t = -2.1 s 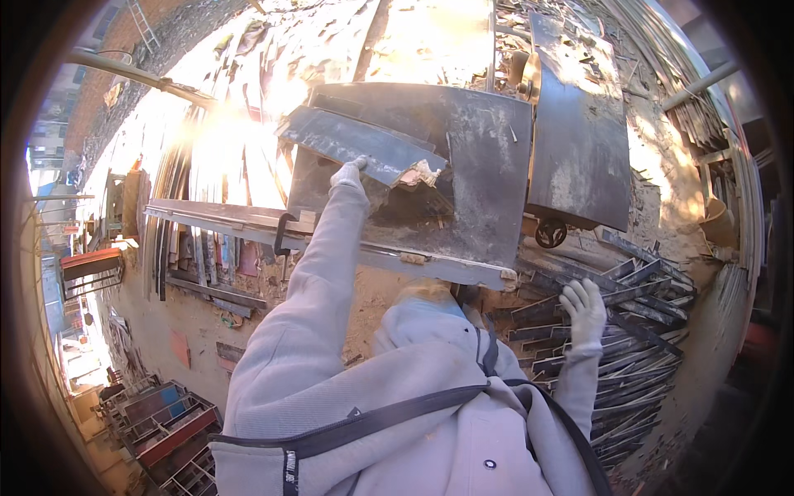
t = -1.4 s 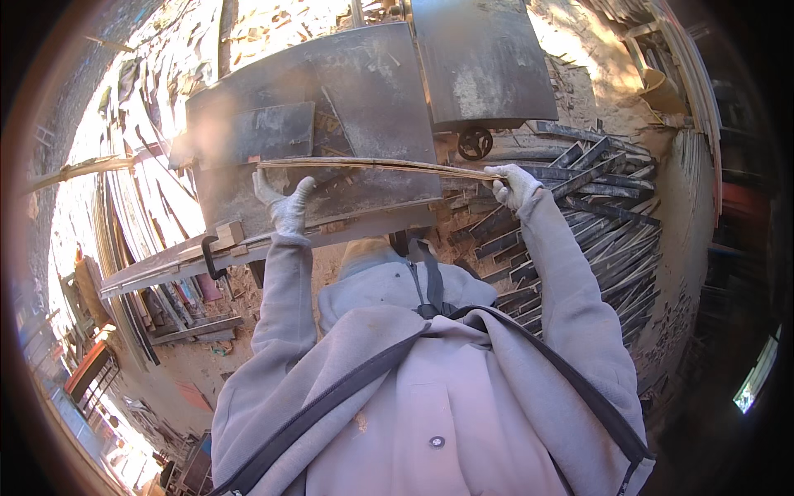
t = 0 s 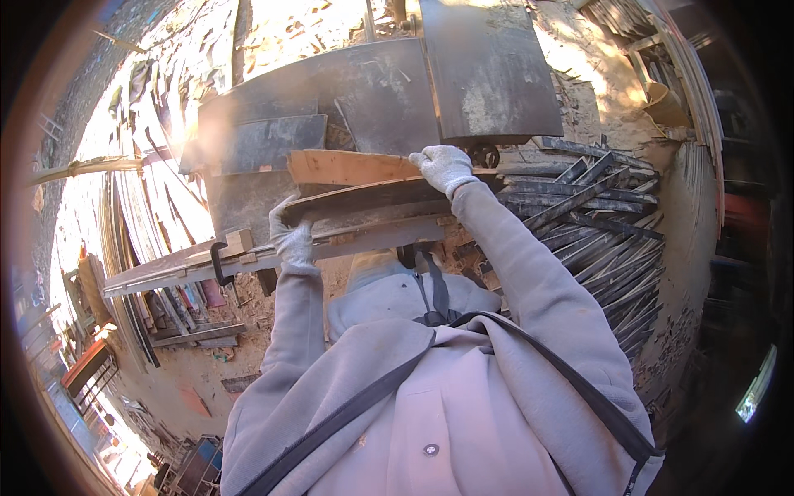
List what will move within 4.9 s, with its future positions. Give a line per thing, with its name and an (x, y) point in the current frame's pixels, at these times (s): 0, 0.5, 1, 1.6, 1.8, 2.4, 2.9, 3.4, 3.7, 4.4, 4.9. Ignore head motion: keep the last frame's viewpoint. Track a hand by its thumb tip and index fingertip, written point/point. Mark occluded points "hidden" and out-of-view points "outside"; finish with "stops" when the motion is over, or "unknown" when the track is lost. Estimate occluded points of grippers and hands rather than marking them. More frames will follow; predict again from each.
dark rectangular plywood board: (378, 186) (367, 198) (306, 2) hidden hidden hidden hidden hidden hidden hidden hidden
dark plywood board with jagged notch: (261, 144) (261, 144) (261, 144) (250, 153) (257, 140) (327, 176) (394, 188) (384, 188) (385, 191) (342, 183) (390, 199)
left hand: (314, 211)/(292, 199) (322, 211)/(300, 194) (281, 229)/(252, 232) (279, 221)/(269, 223) (277, 224)/(267, 224) (236, 198)/(247, 189) (285, 215)/(275, 205) (292, 217)/(272, 211) (296, 218)/(273, 222) (418, 215)/(416, 183) (192, 197)/(228, 196)
right hand: (410, 156)/(422, 162) (435, 201)/(440, 187) outside (313, 183)/(303, 126) (305, 155)/(296, 135) (428, 130)/(421, 112) (488, 163)/(491, 150) (471, 178)/(501, 155) (475, 190)/(485, 188) (430, 184)/(437, 168) (465, 199)/(459, 186)

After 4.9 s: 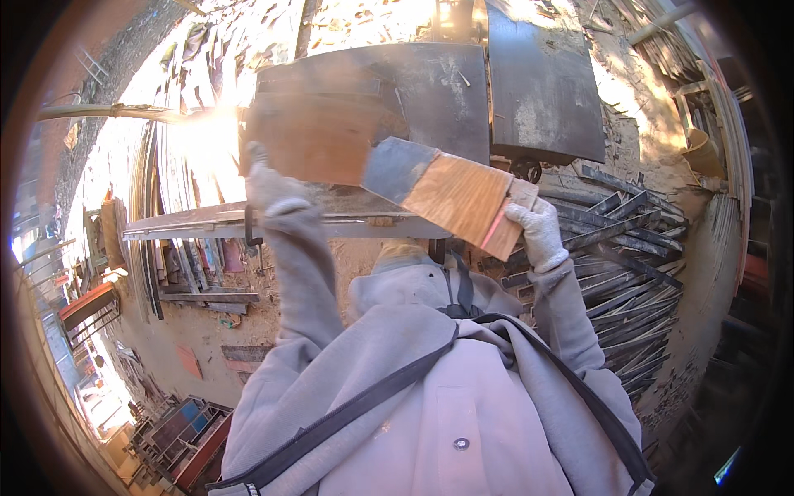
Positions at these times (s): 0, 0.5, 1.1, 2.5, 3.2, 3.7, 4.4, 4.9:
dark plywood board with jagged notch: (437, 188) (462, 181) (472, 190) (464, 50) (437, 91) (452, 163) (460, 172) (463, 159)
sliding saw table with fence: (372, 128) (372, 128) (372, 128) (388, 13) (381, 42) (378, 97) (377, 103) (382, 94)
thin dark-faced veneer sheet: (310, 139) (299, 46) hidden hidden hidden hidden hidden hidden
bare brown plywood offcut: hidden hidden hidden (527, 68) (618, 21) hidden hidden hidden
left hand: (244, 145)/(279, 153) (293, 93)/(273, 106) (396, 193)/(352, 181) (403, 51)/(377, 40) (405, 94)/(379, 80) (411, 173)/(389, 154) (416, 182)/(407, 173) (414, 167)/(412, 160)
right hand: (508, 202)/(503, 190) (566, 218)/(552, 202) (555, 195)/(562, 181) (553, 77)/(567, 74) (639, 66)/(627, 64) (491, 182)/(499, 174) (500, 193)/(507, 183) (513, 175)/(511, 170)

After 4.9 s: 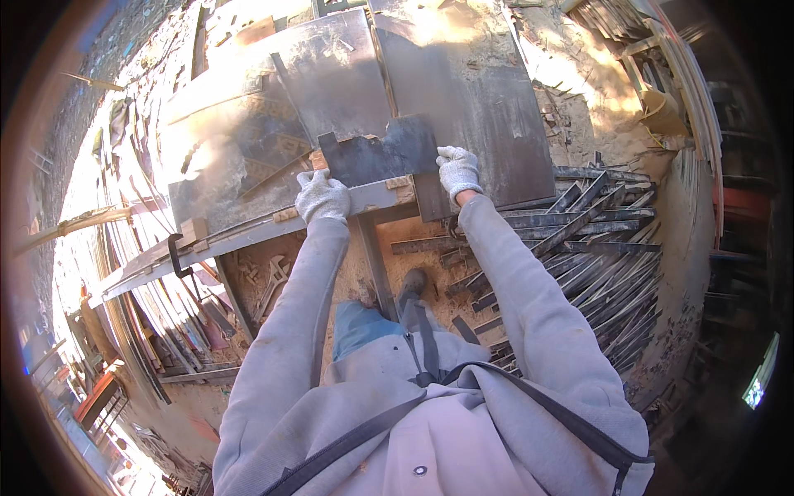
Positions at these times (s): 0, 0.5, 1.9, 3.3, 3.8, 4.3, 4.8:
dark plywood board with jagged notch: (377, 155) (378, 140) (370, 171) (402, 148) (399, 138) stops
left hand: (329, 181)/(326, 174) (327, 168)/(321, 157) (347, 189)/(316, 176) (389, 188)/(385, 188) (385, 178)/(380, 186) (384, 169)/(375, 184) (382, 166)/(373, 176)
right hand: (439, 155)/(436, 150) (430, 170)/(437, 159) (683, 274)/(680, 269) (422, 173)/(427, 171) (435, 176)/(427, 167) (433, 173)/(427, 166) (430, 171)/(431, 154)

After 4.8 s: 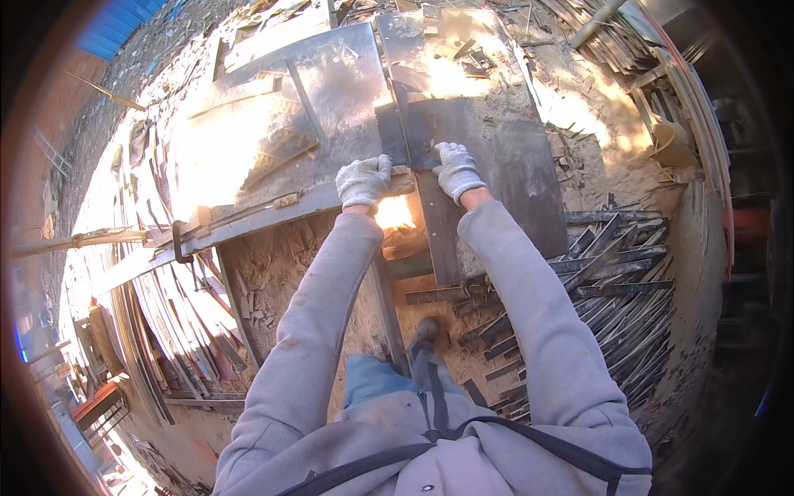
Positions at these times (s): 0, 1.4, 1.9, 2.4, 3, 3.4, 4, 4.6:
dark plywood board with jagged notch: (399, 131) (396, 150) (395, 161) (392, 172) (392, 162) (378, 126) (371, 158) (677, 314)
sliding saw table with fence: (292, 112) (291, 134) (291, 134) (290, 131) (291, 122) (282, 96) (279, 116) (292, 235)
left hand: (386, 156)/(378, 170) (378, 170)/(365, 152) (364, 177)/(363, 172) (384, 222)/(366, 160) (375, 204)/(367, 154) (362, 167)/(356, 122) (358, 166)/(349, 140) (295, 248)/(266, 224)
right hand: (435, 167)/(435, 150) (423, 130)/(421, 139) (431, 134)/(432, 142) (422, 165)/(423, 164) (456, 200)/(461, 200) (472, 296)/(476, 290) (458, 276)/(462, 269) (660, 323)/(650, 315)

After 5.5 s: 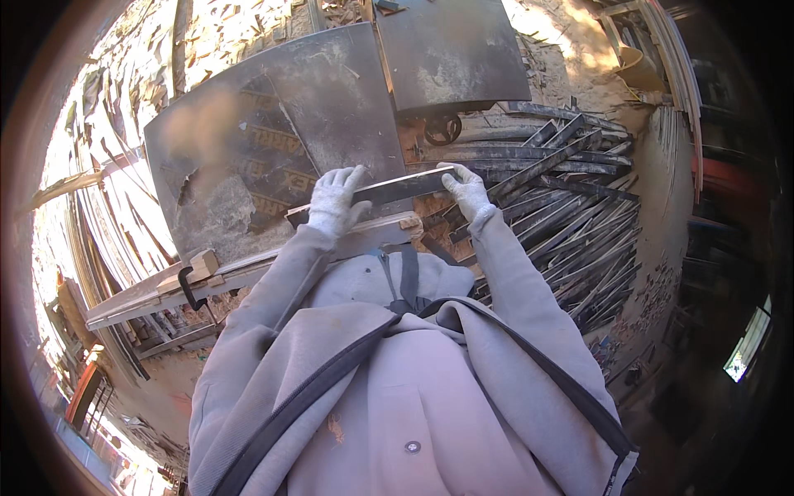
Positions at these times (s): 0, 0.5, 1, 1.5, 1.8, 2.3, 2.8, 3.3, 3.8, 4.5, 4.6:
narrow dark plywood strip: (375, 195) (352, 217) (347, 177) (317, 96) (324, 130) (386, 249) (423, 276) (414, 254) (390, 204) (385, 224) (390, 231)
sliding saw table with fence: (278, 143) (279, 143) (274, 117) (244, 62) (245, 88) (298, 183) (309, 219) (309, 216) (297, 206) (317, 214) (315, 214)
left hand: (365, 203)/(362, 166) (341, 262)/(317, 209) (332, 229)/(313, 189) (310, 159)/(281, 120) (327, 189)/(299, 142) (372, 287)/(365, 252) (385, 308)/(372, 274) (378, 298)/(372, 267) (372, 283)/(367, 254) (389, 276)/(371, 258) (390, 279)/(379, 267)
right hand: (441, 175)/(437, 166) (411, 199)/(415, 189) (457, 229)/(457, 223) (480, 274)/(481, 266) (474, 268)/(474, 260) (445, 220)/(454, 209) (474, 243)/(474, 237) (471, 245)/(467, 227) (464, 212)/(460, 199) (620, 351)/(618, 345) (603, 331)/(601, 325)

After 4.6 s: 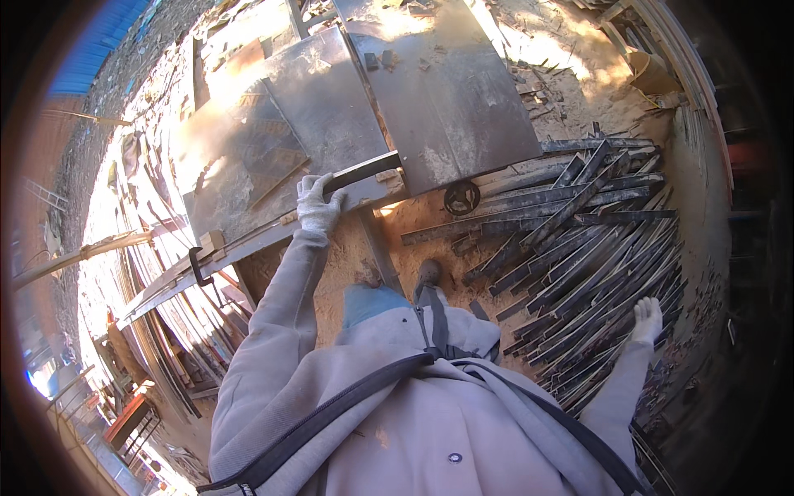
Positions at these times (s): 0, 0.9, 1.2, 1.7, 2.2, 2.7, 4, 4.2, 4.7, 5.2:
narrow dark plywood strip: (360, 171) (399, 192) (396, 183) (389, 157) (361, 147) (387, 191) hidden hidden hidden hidden
printed plywood sheet with curved cutout: (251, 146) (251, 146) (251, 146) (251, 146) (251, 146) hidden (335, 221) (389, 208) (409, 208) (416, 203)
sliding saw table with fence: (280, 133) (284, 148) (281, 144) (272, 135) (267, 133) (314, 235) stops
short dark plywood offcut: hidden hidden hidden hidden (419, 150) (665, 367) hidden hidden hidden hidden
left hand: (341, 193)/(330, 177) (379, 233)/(369, 184) (375, 220)/(367, 177) (373, 200)/(361, 154) (370, 186)/(348, 143) (379, 196)/(374, 191) (356, 290)/(344, 273) (394, 290)/(392, 270) (421, 325)/(408, 289) (419, 318)/(414, 285)
right hand: (652, 298)/(648, 294) (431, 179)/(433, 175) (439, 186)/(428, 159) (435, 152)/(422, 133) (433, 168)/(436, 153) (655, 385)/(649, 379) (403, 257)/(414, 254) (458, 263)/(463, 255) (480, 267)/(484, 244) (483, 258)/(489, 237)

